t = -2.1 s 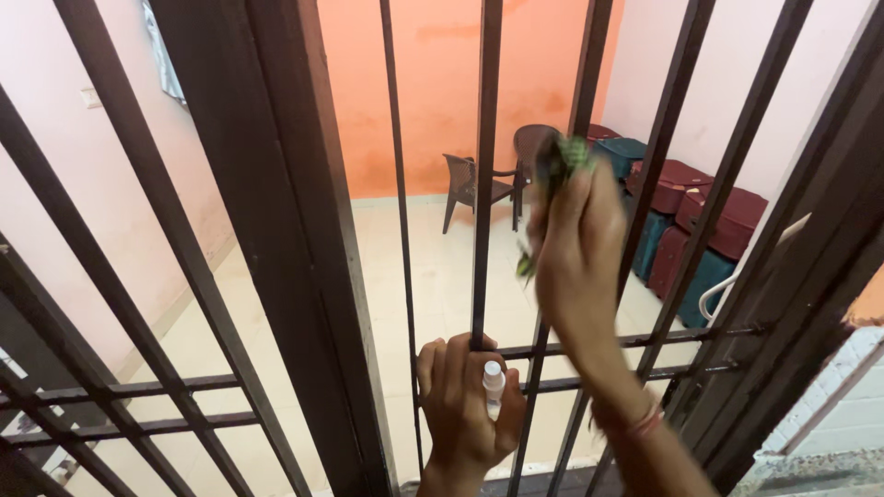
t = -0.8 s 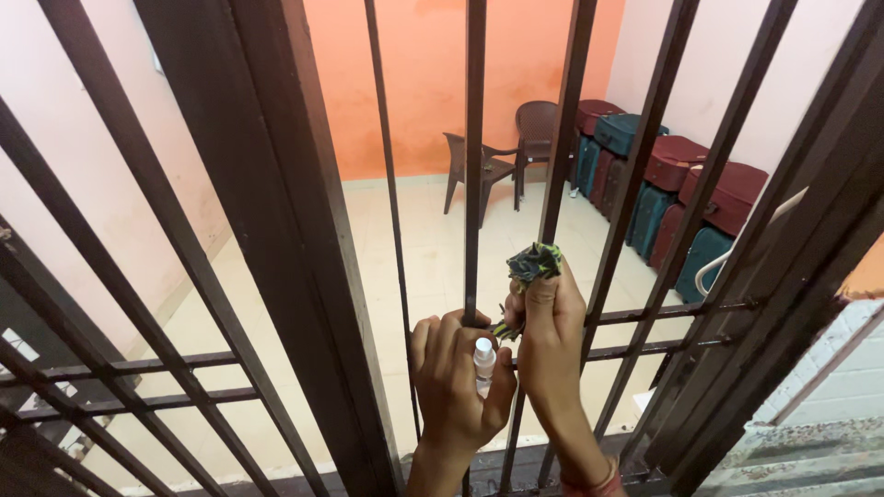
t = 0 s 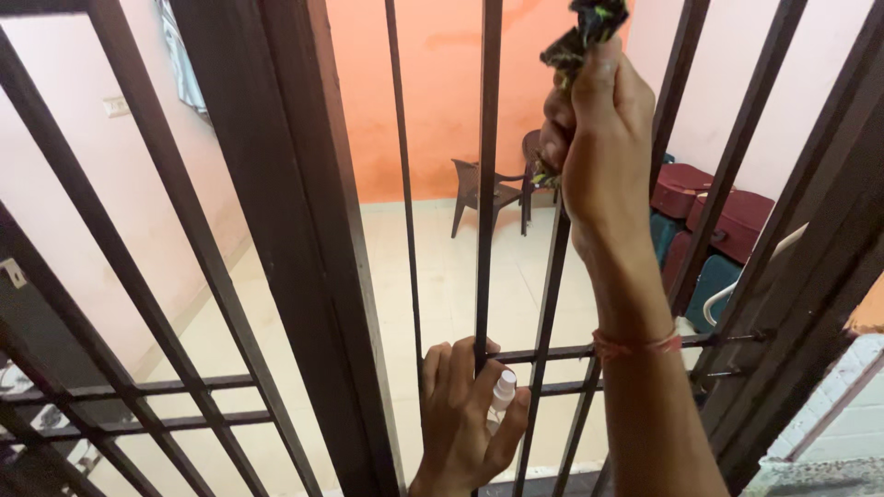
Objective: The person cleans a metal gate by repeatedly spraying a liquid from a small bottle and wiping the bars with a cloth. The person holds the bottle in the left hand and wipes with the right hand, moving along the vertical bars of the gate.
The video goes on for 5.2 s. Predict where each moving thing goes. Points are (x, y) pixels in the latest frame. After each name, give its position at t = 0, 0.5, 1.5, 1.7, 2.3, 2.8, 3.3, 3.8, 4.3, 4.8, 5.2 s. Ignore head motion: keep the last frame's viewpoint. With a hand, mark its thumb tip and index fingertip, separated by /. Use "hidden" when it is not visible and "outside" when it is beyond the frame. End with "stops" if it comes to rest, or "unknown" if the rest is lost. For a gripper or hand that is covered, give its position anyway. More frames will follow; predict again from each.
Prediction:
small clear spray bottle with white nozzle: (501, 396) (495, 396) (436, 318) (463, 318) (471, 320) (479, 312) (477, 313) stops
dark green patterned cloth: (580, 48) (544, 293) (586, 93) (559, 211) (576, 111) (566, 94) (551, 286) (573, 95) (555, 125) (543, 299) (556, 230)
left hand: (525, 387)/(503, 384) (517, 386)/(502, 380) (470, 294)/(456, 278) (495, 293)/(478, 269) (498, 289)/(470, 267) (499, 291)/(472, 247) (494, 290)/(471, 250) stops
right hand: (603, 45)/(567, 96) (562, 290)/(525, 312) (602, 96)/(558, 142) (579, 212)/(542, 244) (597, 106)/(555, 137) (609, 71)/(577, 130) (567, 285)/(534, 307) (604, 72)/(556, 118) (591, 60)/(582, 127) (554, 299)/(527, 315) (571, 229)/(536, 252)

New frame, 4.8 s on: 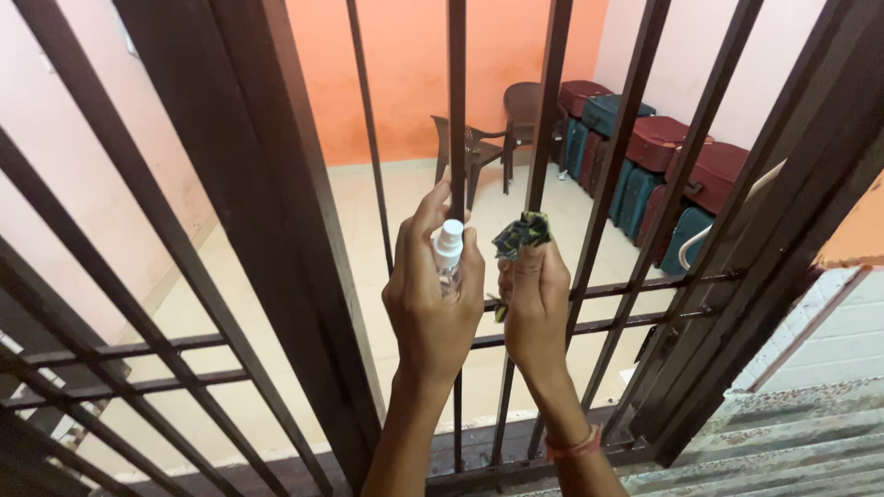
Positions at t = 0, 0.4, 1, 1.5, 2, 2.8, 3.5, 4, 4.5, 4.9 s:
small clear spray bottle with white nozzle: (447, 248) (445, 251) (445, 252) (444, 253) (443, 254) (442, 249) (444, 248) (444, 250) (436, 259) (435, 262)
dark green patterned cloth: (521, 242) (533, 165) (556, 6) (519, 241) outside (518, 241) (525, 72) (527, 206) (533, 171) outside
left hand: (467, 232)/(444, 186) (467, 235)/(438, 184) (463, 233)/(435, 185) (462, 235)/(437, 189) (463, 236)/(437, 185) (459, 234)/(434, 184) (464, 233)/(436, 185) (469, 234)/(411, 183) (462, 234)/(407, 194) (462, 233)/(412, 197)
right hand: (531, 240)/(504, 260) (549, 162)/(512, 191) (575, 8)/(539, 83) (532, 241)/(506, 264) outside (527, 244)/(504, 272) outside/(571, 17) (542, 204)/(506, 231) (536, 166)/(513, 198) outside/(551, 15)

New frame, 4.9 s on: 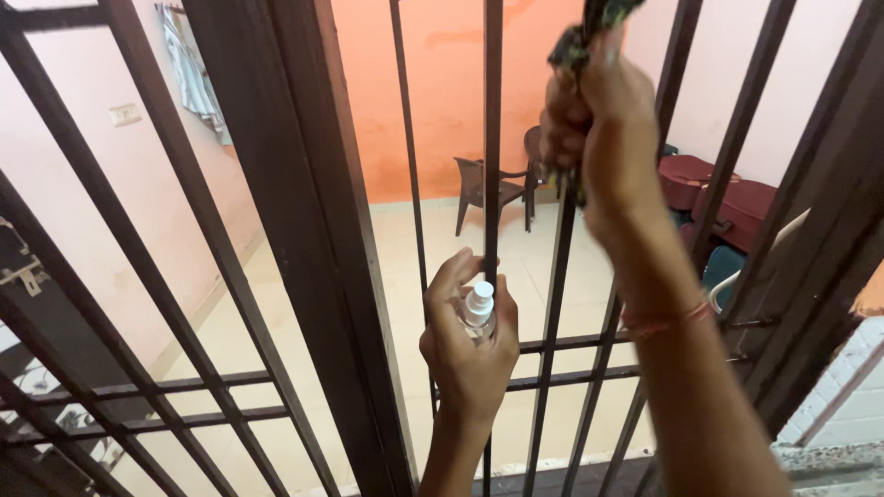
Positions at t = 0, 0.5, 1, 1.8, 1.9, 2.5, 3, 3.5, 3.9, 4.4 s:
small clear spray bottle with white nozzle: (478, 309) (475, 306) (478, 311) (475, 361) (479, 371) (452, 381) (462, 377) (452, 379) (454, 375) (448, 373)
dark green patterned cloth: (584, 39) (558, 241) (577, 107) (584, 149) (583, 165) (575, 185) (575, 106) (562, 91) (558, 283) (567, 125)
left hand: (501, 282)/(459, 251) (499, 280)/(465, 255) (500, 282)/(482, 283) (505, 311)/(489, 331) (501, 319)/(488, 331) (470, 347)/(446, 324) (486, 353)/(484, 317) (480, 347)/(471, 345) (472, 347)/(467, 339) (467, 345)/(461, 336)
right hand: (618, 23)/(583, 101) (575, 244)/(544, 280) (596, 95)/(550, 140) (601, 156)/(569, 205) (598, 169)/(570, 217) (590, 192)/(557, 231) (604, 73)/(563, 110) (593, 68)/(581, 124) (569, 280)/(545, 315) (586, 107)/(560, 152)

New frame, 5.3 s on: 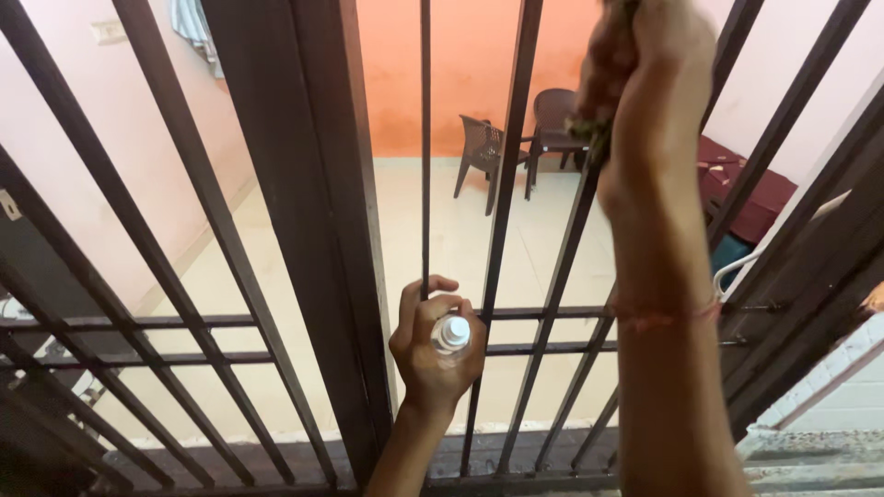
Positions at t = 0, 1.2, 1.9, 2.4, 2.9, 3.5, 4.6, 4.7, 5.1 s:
dark green patterned cloth: (597, 124) (607, 80) (568, 243) (626, 53) (644, 59) (581, 244) (613, 140) (593, 188) (575, 236)
left hand: (470, 303)/(454, 297) (467, 305)/(417, 261) (467, 306)/(418, 263) (471, 306)/(420, 265) (472, 309)/(425, 269) (477, 301)/(435, 260) (470, 304)/(424, 262) stops
right hand: outside/(632, 71) outside/(636, 36) (583, 244)/(550, 277) outside (670, 63)/(611, 117) (600, 240)/(566, 277) (632, 149)/(580, 193) (613, 192)/(566, 228) (587, 229)/(555, 260)

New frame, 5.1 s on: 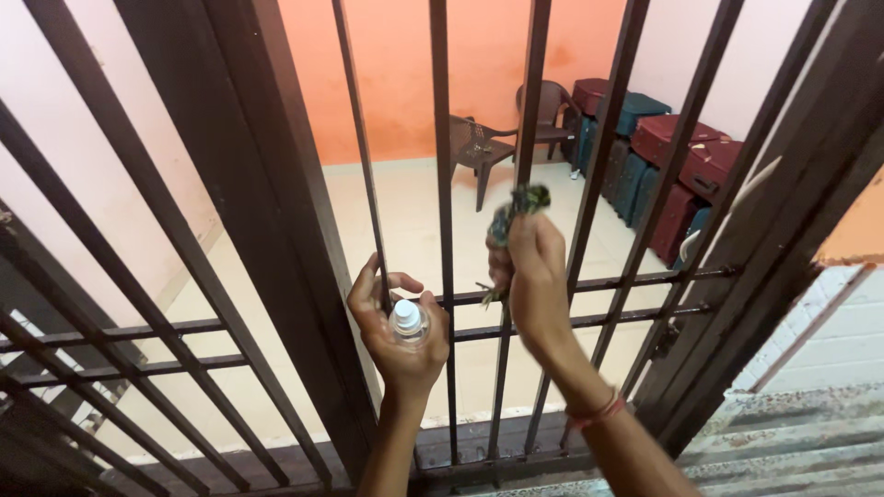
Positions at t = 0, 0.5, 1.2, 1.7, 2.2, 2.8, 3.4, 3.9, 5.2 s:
small clear spray bottle with white nozzle: (407, 323) (404, 324) (403, 326) (405, 326) (401, 326) (404, 325) (403, 328) (396, 339) (392, 337)
dark green patterned cloth: (515, 217) (519, 60) (509, 229) (526, 64) (515, 170) (533, 4) (514, 171) (523, 69) outside
left hand: (428, 297)/(376, 257) (426, 298)/(373, 257) (425, 304)/(372, 259) (429, 300)/(379, 259) (427, 301)/(374, 260) (428, 299)/(375, 258) (427, 305)/(374, 258) (423, 318)/(371, 255) (425, 338)/(372, 274)
right hand: (524, 209)/(500, 242) outside/(541, 2) (520, 227)/(493, 259) outside (531, 174)/(496, 211) outside/(510, 67) (529, 170)/(494, 204) (535, 67)/(497, 118) outside

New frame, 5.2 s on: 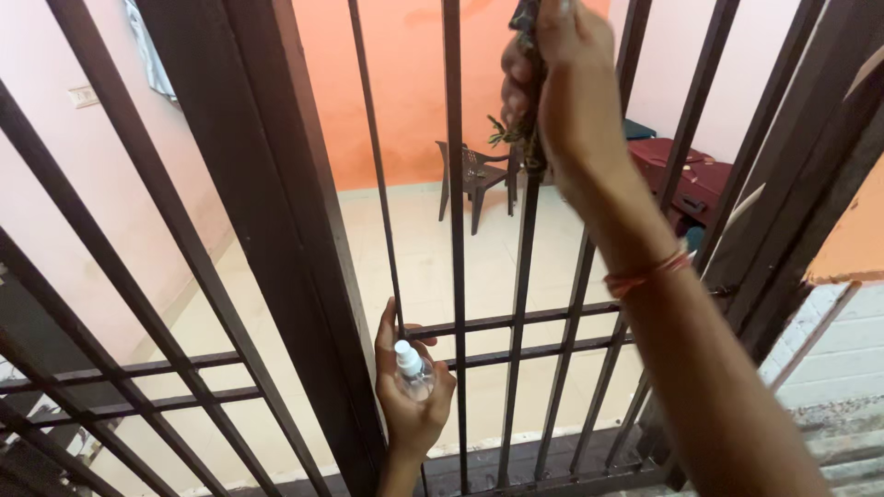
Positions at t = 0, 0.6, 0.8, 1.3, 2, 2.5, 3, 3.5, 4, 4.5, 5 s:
small clear spray bottle with white nozzle: (413, 367) (412, 373) (413, 374) (414, 373) (415, 375) (413, 374) (415, 375) (414, 378) (417, 386) stops
dark green patterned cloth: (526, 55) (522, 255) (524, 242) (524, 51) (521, 266) (530, 89) (543, 122) (522, 229) (523, 60) (525, 211) (535, 52)
left hand: (444, 367)/(392, 306) (443, 368)/(391, 308) (441, 365)/(390, 307) (443, 361)/(393, 309) (442, 365)/(393, 309) (441, 366)/(391, 310) (444, 361)/(393, 311) (441, 367)/(387, 311) (440, 357)/(393, 318) (440, 357)/(393, 323) (436, 361)/(390, 325)
right hand: outside/(534, 60) (534, 254)/(506, 285) (536, 237)/(506, 262) outside/(535, 55) (535, 263)/(510, 292) outside/(541, 26) (550, 135)/(511, 171) (536, 224)/(510, 257) (550, 15)/(544, 83) (536, 215)/(505, 248) (552, 47)/(511, 100)

